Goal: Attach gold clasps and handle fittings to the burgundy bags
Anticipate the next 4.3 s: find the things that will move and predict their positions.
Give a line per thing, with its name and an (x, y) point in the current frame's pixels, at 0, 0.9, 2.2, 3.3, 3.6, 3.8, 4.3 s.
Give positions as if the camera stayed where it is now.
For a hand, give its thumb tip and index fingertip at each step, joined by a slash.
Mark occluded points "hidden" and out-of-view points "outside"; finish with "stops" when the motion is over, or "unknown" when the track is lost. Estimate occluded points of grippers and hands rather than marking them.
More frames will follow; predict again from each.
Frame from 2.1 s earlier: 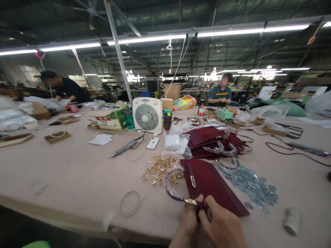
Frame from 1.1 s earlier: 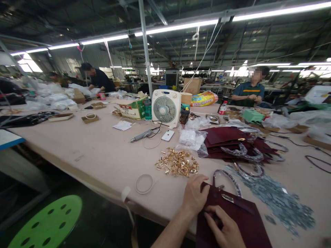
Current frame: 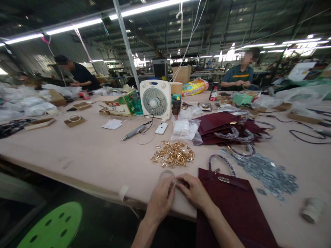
thin roll of tape: (167, 179) (162, 180) (135, 174) stops
left hand: (172, 187)/(176, 177) (175, 185)/(176, 190) (184, 156)/(183, 151) (201, 173)/(202, 168) stops
right hand: (178, 185)/(175, 182) (179, 187)/(177, 189) (210, 166)/(210, 166) (207, 167)/(204, 164) (206, 168)/(203, 165) (205, 168)/(203, 167) (204, 170)/(203, 164)

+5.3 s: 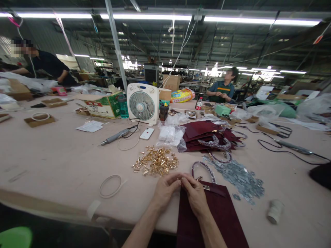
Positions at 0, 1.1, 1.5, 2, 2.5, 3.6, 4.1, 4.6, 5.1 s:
small gold fitting: (180, 179) (188, 188) (183, 182) (180, 178) (181, 179) (182, 182) (184, 183) (201, 183) (217, 182)
left hand: (182, 182)/(182, 175) (187, 190)/(189, 184) (184, 185)/(186, 178) (181, 182)/(181, 174) (180, 183)/(182, 177) (182, 185)/(186, 179) (183, 186)/(188, 180) (181, 183)/(187, 177) (184, 183)/(185, 173)
right hand: (183, 179)/(181, 175) (186, 182)/(183, 179) (184, 181)/(181, 179) (184, 180)/(183, 180) (184, 182)/(184, 183) (188, 182)/(185, 183) (189, 181)/(187, 184) (190, 179)/(181, 178) (216, 185)/(214, 182)

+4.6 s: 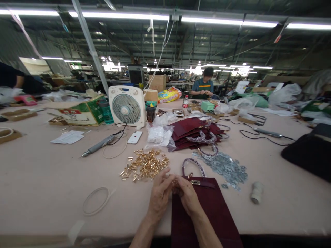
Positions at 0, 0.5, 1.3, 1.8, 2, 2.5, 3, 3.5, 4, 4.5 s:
burgundy bag panel with handle: (204, 211) (204, 211) (201, 222) (203, 221) (200, 219) (200, 220) (201, 221) (204, 221) stops
small gold fitting: (189, 180) (204, 176) (198, 186) (205, 179) (205, 178) (205, 183) (201, 186) stops
left hand: (170, 184)/(175, 177) (173, 183)/(173, 173) (179, 183)/(176, 191) (183, 181)/(183, 178) (178, 179)/(181, 179) (179, 180)/(181, 178) (178, 180)/(179, 177) (181, 181)/(179, 176) stops
right hand: (178, 179)/(170, 179) (203, 179)/(202, 177) (200, 189)/(196, 183) (206, 181)/(203, 178) (205, 179)/(202, 180) (202, 180)/(201, 183) (203, 185)/(200, 185) (205, 184)/(200, 184) (206, 183)/(201, 185) (205, 187)/(200, 187)

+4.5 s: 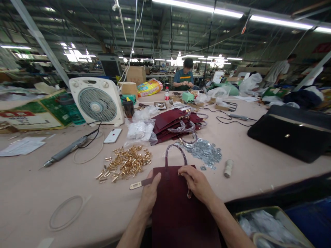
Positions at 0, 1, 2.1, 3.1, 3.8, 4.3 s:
burgundy bag panel with handle: (182, 205) (182, 205) (183, 203) (184, 205) (179, 203) (171, 194)
small gold fitting: (179, 173) (181, 174) hidden hidden hidden (174, 179)
left hand: (160, 173)/(161, 168) (161, 173)/(161, 168) (162, 174)/(161, 171) (164, 176)/(165, 171) (163, 176)/(163, 173) (154, 175)/(168, 175)
right hand: (184, 173)/(179, 175) (185, 178)/(179, 171) (181, 178)/(176, 176) (182, 179)/(176, 176) (186, 192)/(174, 174) (176, 184)/(172, 174)

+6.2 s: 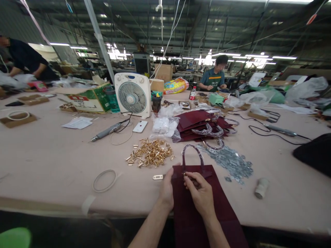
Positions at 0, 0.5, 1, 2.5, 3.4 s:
left hand: (175, 168)/(180, 163) (176, 168)/(179, 164) (177, 170)/(179, 167) (173, 170)/(173, 181) (173, 170)/(175, 179)
right hand: (187, 179)/(185, 175) (185, 177)/(184, 174) (183, 178)/(182, 176) (180, 178)/(179, 175) (183, 182)/(183, 178)

